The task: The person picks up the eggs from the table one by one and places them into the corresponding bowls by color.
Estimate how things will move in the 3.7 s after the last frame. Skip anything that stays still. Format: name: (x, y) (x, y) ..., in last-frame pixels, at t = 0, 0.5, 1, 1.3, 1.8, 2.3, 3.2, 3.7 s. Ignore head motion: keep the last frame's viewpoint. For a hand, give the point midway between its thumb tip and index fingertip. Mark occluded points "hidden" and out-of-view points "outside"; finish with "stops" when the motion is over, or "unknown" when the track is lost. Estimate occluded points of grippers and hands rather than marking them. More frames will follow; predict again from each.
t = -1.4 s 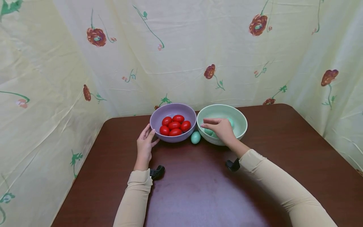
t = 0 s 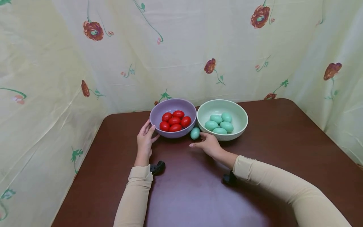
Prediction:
mint green egg: (195, 133) (192, 139) (190, 141) (191, 140) (198, 121) (204, 115) (207, 119) (208, 122)
right hand: (194, 140) (192, 139) (190, 140) (190, 138) (197, 120) (204, 114) (205, 117) (209, 115)

